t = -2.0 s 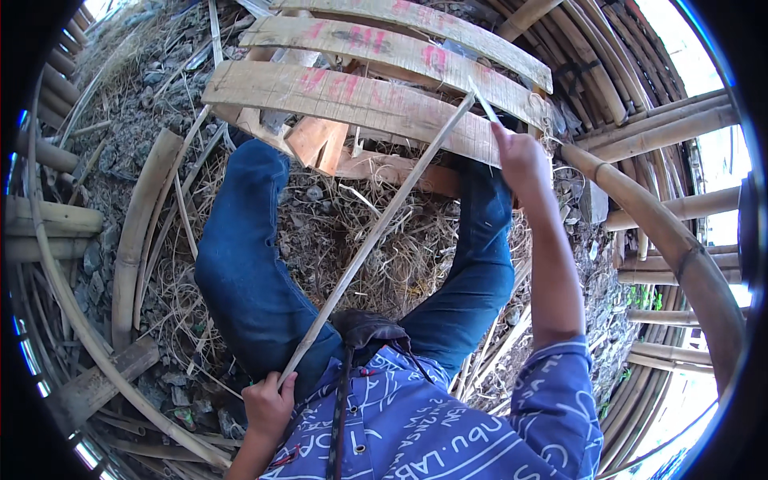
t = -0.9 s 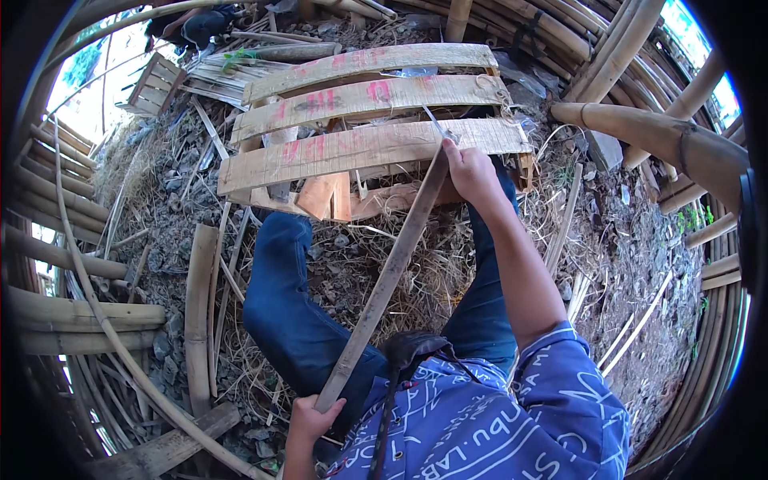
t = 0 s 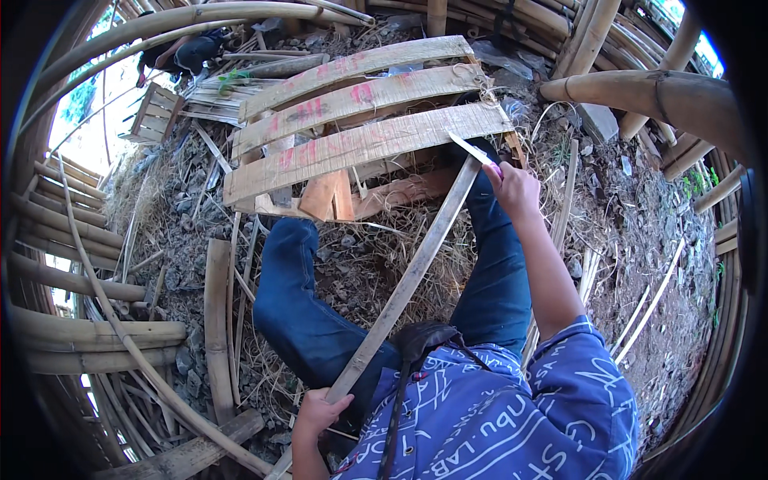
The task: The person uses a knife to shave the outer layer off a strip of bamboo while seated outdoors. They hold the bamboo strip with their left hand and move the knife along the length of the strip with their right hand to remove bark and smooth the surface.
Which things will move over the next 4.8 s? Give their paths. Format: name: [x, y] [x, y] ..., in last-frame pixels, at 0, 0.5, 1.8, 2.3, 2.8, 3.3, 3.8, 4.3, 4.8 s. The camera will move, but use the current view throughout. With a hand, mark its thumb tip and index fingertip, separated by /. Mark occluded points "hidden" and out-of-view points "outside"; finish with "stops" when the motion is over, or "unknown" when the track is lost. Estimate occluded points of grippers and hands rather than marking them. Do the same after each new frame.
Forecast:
long flat bamboo strip: [389, 314] [357, 271] [357, 296] [364, 288] [364, 286] [372, 276] [361, 279] [358, 286] [354, 290]
knife with pink handle: [480, 157] [488, 186] [370, 258] [379, 248] [392, 222] [378, 262] [390, 239] [364, 274] [362, 272]
left hand: [351, 393]/[342, 400] [334, 396]/[330, 402] [334, 364]/[322, 376] [341, 361]/[324, 379] [341, 361]/[324, 377] [337, 359]/[323, 378] [342, 354]/[326, 377] [342, 344]/[334, 369] [340, 344]/[332, 365]
right hand: [485, 162]/[504, 177] [491, 191]/[496, 209] [378, 269]/[400, 273] [381, 259]/[404, 262] [395, 231]/[413, 237] [390, 260]/[406, 263] [391, 254]/[409, 256] [372, 285]/[391, 288] [369, 284]/[386, 284]

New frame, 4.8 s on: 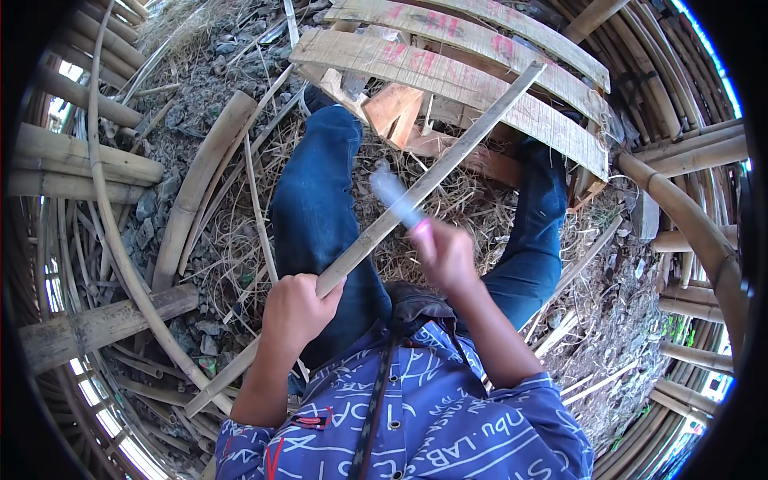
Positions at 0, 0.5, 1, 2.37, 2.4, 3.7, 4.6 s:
knife with pink handle: [406, 211] [407, 199] [458, 148] [398, 210] [413, 198] [399, 200] [501, 121]
left hand: [341, 274]/[317, 291] [345, 274]/[320, 291] [338, 274]/[314, 291] [349, 280]/[312, 298] [348, 279]/[312, 298] [343, 280]/[308, 299] [340, 283]/[306, 303]
right hand: [408, 229]/[420, 237] [411, 213]/[427, 228] [454, 168]/[461, 190] [408, 223]/[435, 243] [414, 214]/[441, 236] [412, 203]/[441, 223] [492, 136]/[503, 174]

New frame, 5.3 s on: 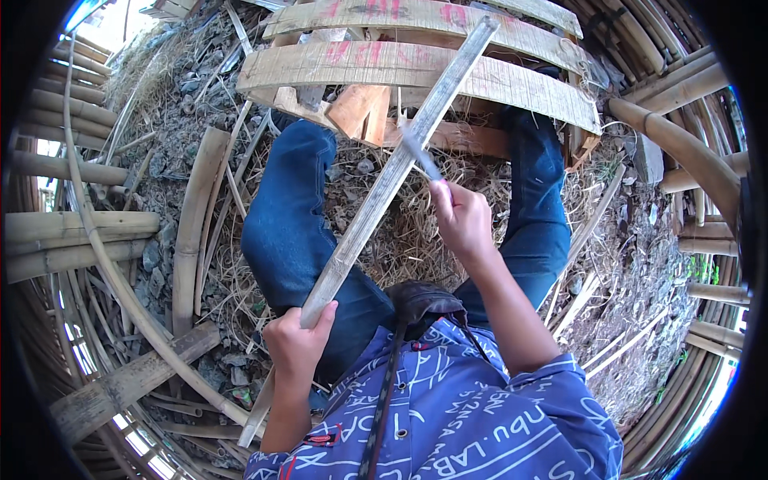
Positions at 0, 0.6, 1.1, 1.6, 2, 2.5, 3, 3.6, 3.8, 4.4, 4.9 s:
long flat bamboo strip: [372, 210] [370, 224] [368, 228] [359, 230] [352, 221] [349, 225] [347, 236] [354, 225] [353, 225] [349, 224] [355, 226]
knife with pink handle: [427, 166] [378, 201] [366, 233] [351, 245] [347, 236] [368, 193] [355, 222] [392, 156] [433, 116] [398, 161] [365, 191]
right hand: [426, 185]/[434, 201] [382, 220]/[408, 233] [377, 243]/[405, 250] [362, 258]/[392, 260] [362, 242]/[384, 243] [368, 222]/[387, 225] [376, 228]/[403, 228] [409, 161]/[437, 181] [430, 139]/[454, 163] [405, 174]/[434, 195] [392, 175]/[423, 185]

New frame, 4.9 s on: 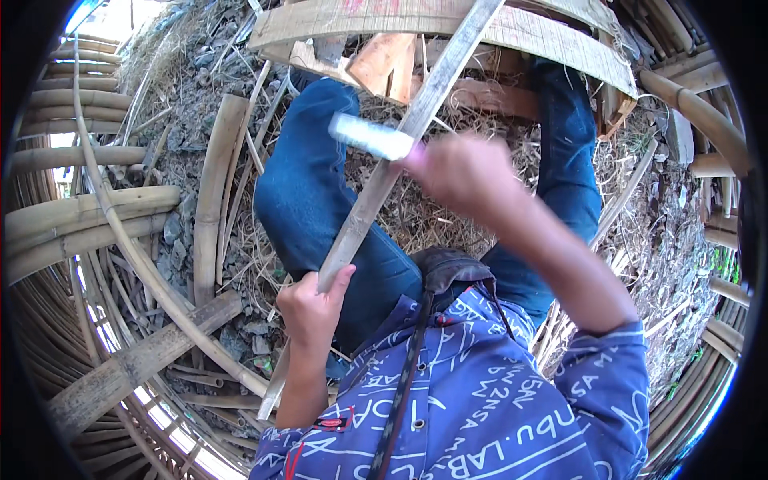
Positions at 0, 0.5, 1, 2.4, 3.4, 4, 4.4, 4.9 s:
long flat bamboo strip: [380, 182] [383, 180] [385, 175] [382, 205] [386, 203] [388, 201] [384, 201] [394, 200]
knife with pink handle: [390, 144] [465, 36] [409, 136] [402, 125] [435, 204] [397, 202] [395, 185] [407, 166]
left hand: [349, 263]/[322, 290] [350, 266]/[321, 292] [347, 271]/[322, 298] [358, 265]/[328, 294] [363, 258]/[338, 286] stops
right hand: [420, 125]/[454, 138] [456, 64]/[481, 102] [430, 134]/[465, 163] [408, 151]/[430, 204] [448, 215]/[463, 251] [409, 214]/[436, 236] [409, 191]/[440, 206] [423, 178]/[444, 194]

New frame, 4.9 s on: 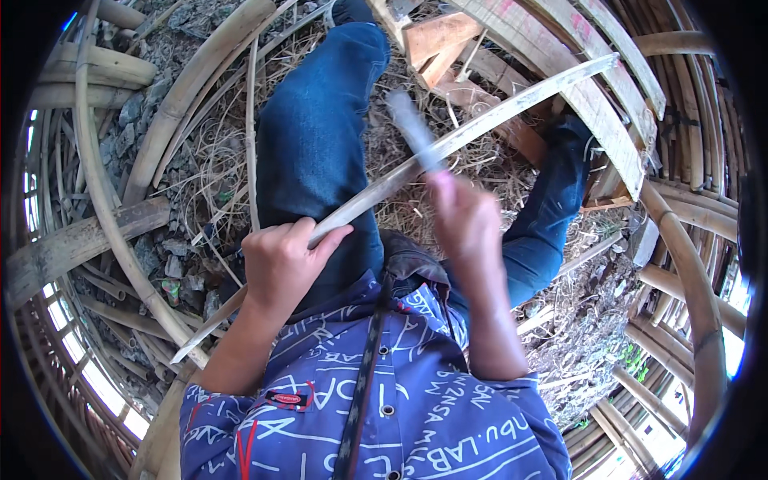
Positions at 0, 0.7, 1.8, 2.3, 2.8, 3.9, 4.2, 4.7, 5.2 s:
long flat bamboo strip: [398, 176] [405, 167] [405, 163] [405, 165] [397, 159] [399, 155] [391, 154] [386, 164] [385, 169]
knife with pink handle: [425, 150] [474, 120] [407, 180] [403, 180] [430, 160] [475, 131] [476, 119] [413, 144] [392, 170]
left hand: [343, 225]/[305, 245] [350, 224]/[308, 245] [330, 227]/[293, 235] [336, 227]/[296, 234] [328, 224]/[286, 234] [337, 220]/[293, 234] [329, 224]/[291, 232] [333, 229]/[291, 232] [335, 228]/[287, 237]
right hand: [437, 170]/[444, 192] [470, 140]/[467, 164] [407, 199]/[416, 210] [412, 201]/[423, 215] [443, 180]/[441, 195] [458, 157]/[452, 176] [460, 147]/[452, 171] [415, 169]/[424, 193] [414, 179]/[423, 191]

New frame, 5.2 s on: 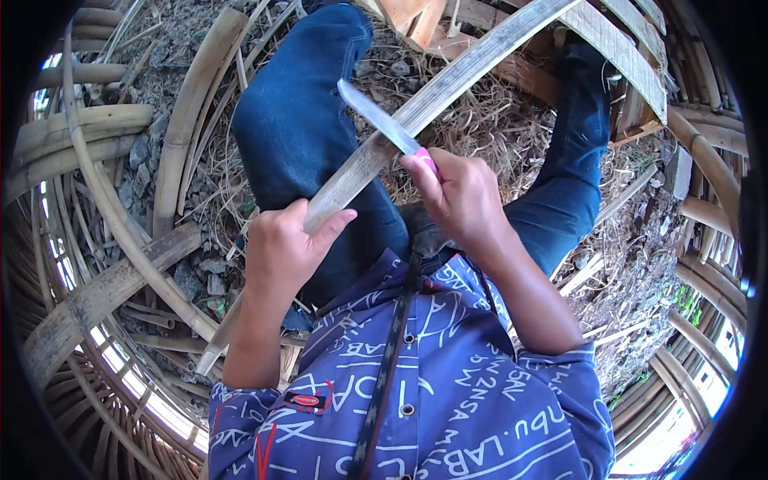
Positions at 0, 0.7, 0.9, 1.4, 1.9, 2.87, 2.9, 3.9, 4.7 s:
knife with pink handle: [397, 136] [436, 82] [443, 84] [490, 54] [492, 47] [367, 148] [370, 142] [401, 141] [468, 69]
left hand: [351, 209]/[305, 229] [344, 205]/[303, 225] [345, 206]/[304, 227] [344, 207]/[302, 228] [344, 207]/[303, 228] [347, 205]/[305, 226] [348, 202]/[306, 224] [351, 211]/[315, 232] [348, 214]/[323, 227]
right hand: [421, 139]/[436, 150] [435, 116]/[460, 139] [440, 113]/[466, 136] [464, 90]/[482, 117] [471, 76]/[476, 109] [380, 172]/[413, 174] [380, 166]/[415, 171] [406, 164]/[435, 184] [450, 114]/[461, 139]

